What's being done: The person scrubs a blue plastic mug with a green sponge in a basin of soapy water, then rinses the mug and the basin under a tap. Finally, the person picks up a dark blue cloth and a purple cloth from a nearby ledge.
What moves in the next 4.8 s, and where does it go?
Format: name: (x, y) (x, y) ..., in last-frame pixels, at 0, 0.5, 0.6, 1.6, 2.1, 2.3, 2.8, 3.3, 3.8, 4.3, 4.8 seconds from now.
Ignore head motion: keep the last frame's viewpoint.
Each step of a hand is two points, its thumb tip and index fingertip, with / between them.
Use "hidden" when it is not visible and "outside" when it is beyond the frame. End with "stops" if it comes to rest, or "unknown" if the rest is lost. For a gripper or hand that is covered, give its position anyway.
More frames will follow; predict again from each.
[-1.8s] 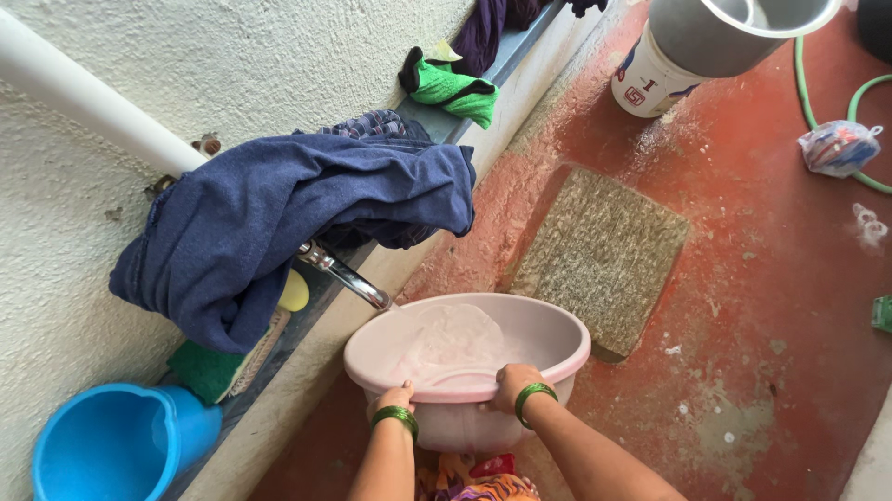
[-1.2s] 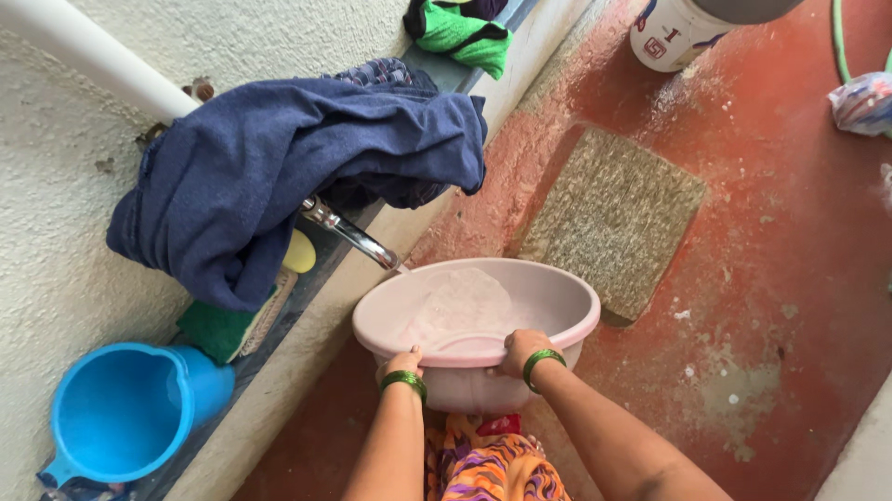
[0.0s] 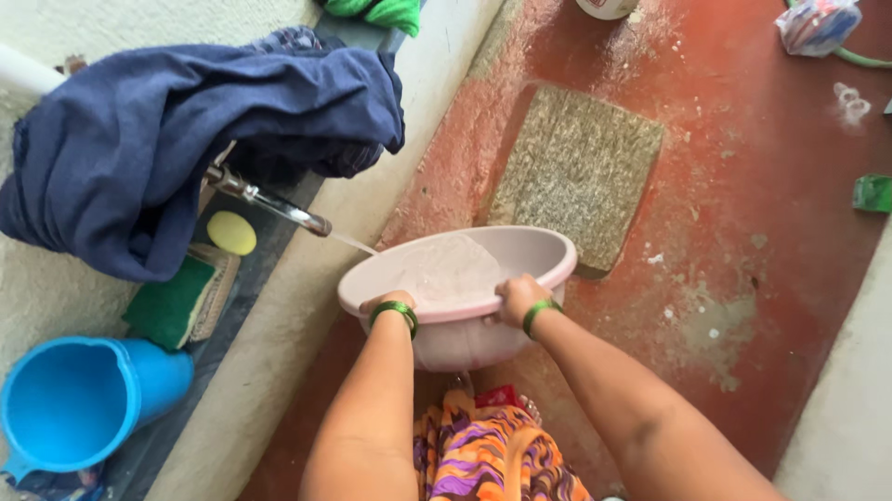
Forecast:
pink plastic basin: (457, 289) (498, 254) (512, 231) (509, 241) (448, 260) (438, 267) stops
left hand: (410, 296)/(388, 309) (443, 228)/(423, 226) (489, 177)/(468, 180) (453, 206)/(435, 215) (381, 262)/(360, 264) (377, 250)/(369, 251) (407, 224)/(407, 228) (418, 243)/(419, 246) (421, 243)/(423, 246) stops
right hand: (483, 339)/(493, 315) (543, 293)/(553, 285) (568, 260)/(579, 259) (549, 296)/(559, 285) (437, 343)/(436, 331) (409, 267)/(408, 278) (348, 227)/(343, 231) (369, 268)/(366, 268) (370, 281)/(369, 286) (379, 297)/(380, 304) (370, 265)/(369, 269)

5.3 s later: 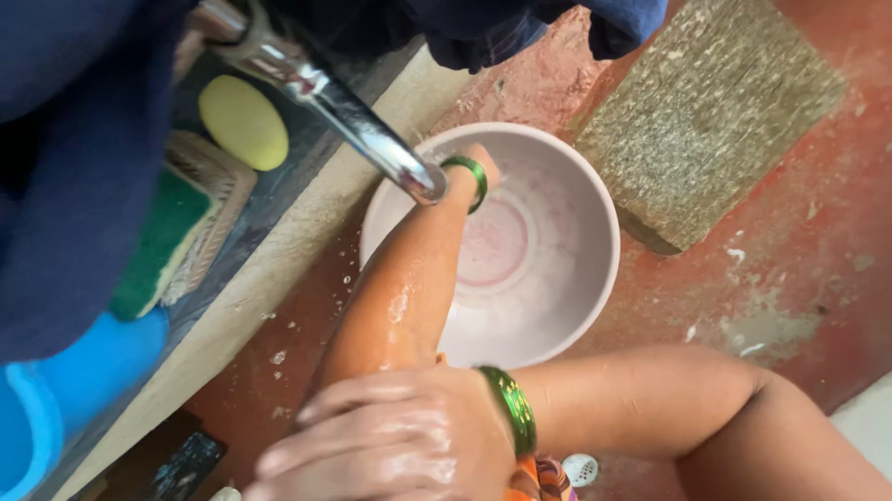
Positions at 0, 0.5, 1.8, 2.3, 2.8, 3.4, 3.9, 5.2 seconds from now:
dark blue cloth bundle: (98, 111) (98, 111) (98, 111) (133, 113) (97, 134) outside hidden hidden
left hand: (502, 179)/(500, 181) (474, 192)/(465, 188) (410, 289)/(399, 238) (419, 240)/(426, 214) (363, 230)/(370, 198) unknown
right hand: (415, 341)/(401, 324) (425, 216)/(430, 193) (410, 213)/(399, 200) (271, 364)/(253, 329) unknown

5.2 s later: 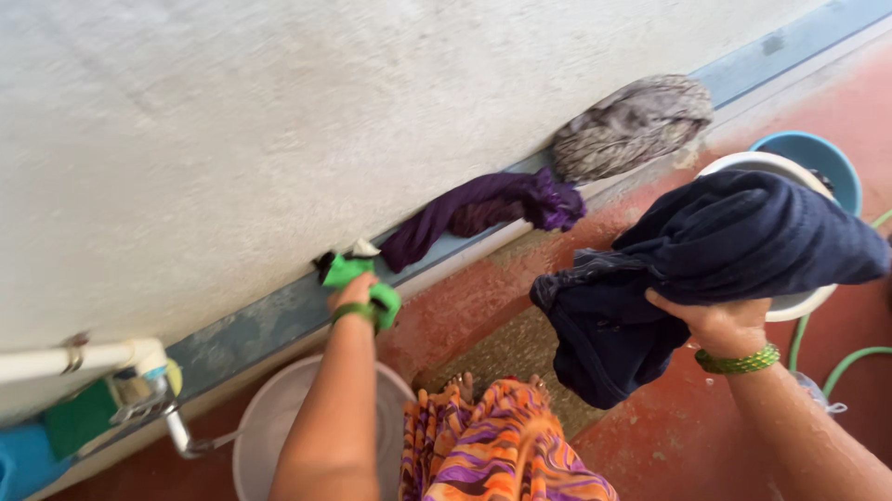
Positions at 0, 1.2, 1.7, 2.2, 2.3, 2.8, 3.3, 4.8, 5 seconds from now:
dark blue cloth bundle: (697, 271) (440, 314) (446, 310) (626, 280) (662, 279) (526, 283) (505, 274) (642, 317) (667, 340)
green cloth with black trim: (358, 283) (485, 239) (490, 240) (512, 237) (507, 237) (553, 239) (617, 241) hidden hidden
left hand: (371, 277)/(357, 285) (464, 287)/(455, 281) (487, 285)/(477, 276) (526, 254)/(515, 237) (521, 247)/(513, 233) (537, 232)/(534, 219) (558, 207)/(620, 228) (616, 266)/(609, 265) (558, 267)/(553, 262)
right hand: (654, 305)/(687, 254) (516, 226)/(504, 187) (488, 364)/(492, 234) (624, 323)/(624, 243) (654, 321)/(652, 248) (544, 325)/(560, 255) (585, 265)/(644, 215) (599, 355)/(668, 299) (624, 369)/(665, 329)

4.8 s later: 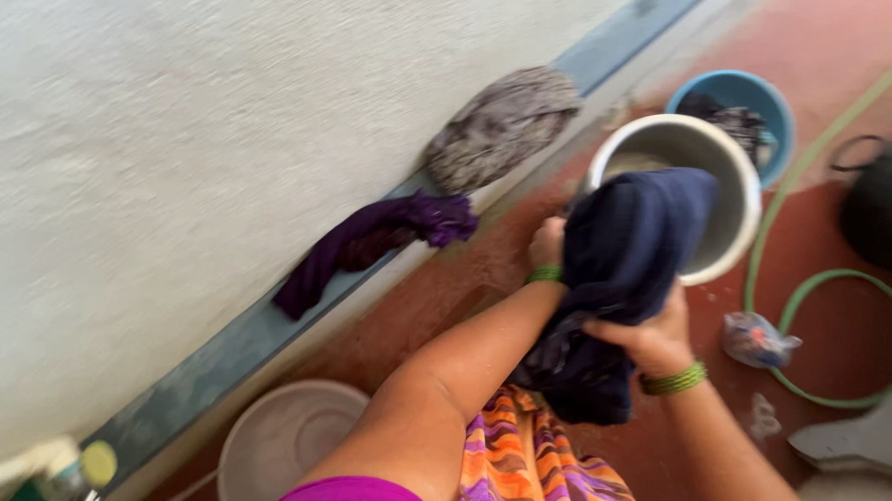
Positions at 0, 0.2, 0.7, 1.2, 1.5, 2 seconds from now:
dark blue cloth bundle: (620, 278) (649, 294) (669, 318) (645, 320) (643, 316) (639, 308)
purple cloth: (374, 238) (374, 238) (370, 244) (358, 259) (338, 280) (444, 136)
left hand: (586, 240)/(580, 242) (533, 255)/(527, 251) (380, 273)/(376, 254) (356, 287)/(352, 242) (364, 298)/(362, 269) (442, 197)/(449, 155)
right hand: (590, 326)/(639, 255) (618, 333)/(645, 285) (635, 358)/(684, 305) (628, 357)/(661, 306) (614, 361)/(654, 306) (627, 342)/(666, 298)

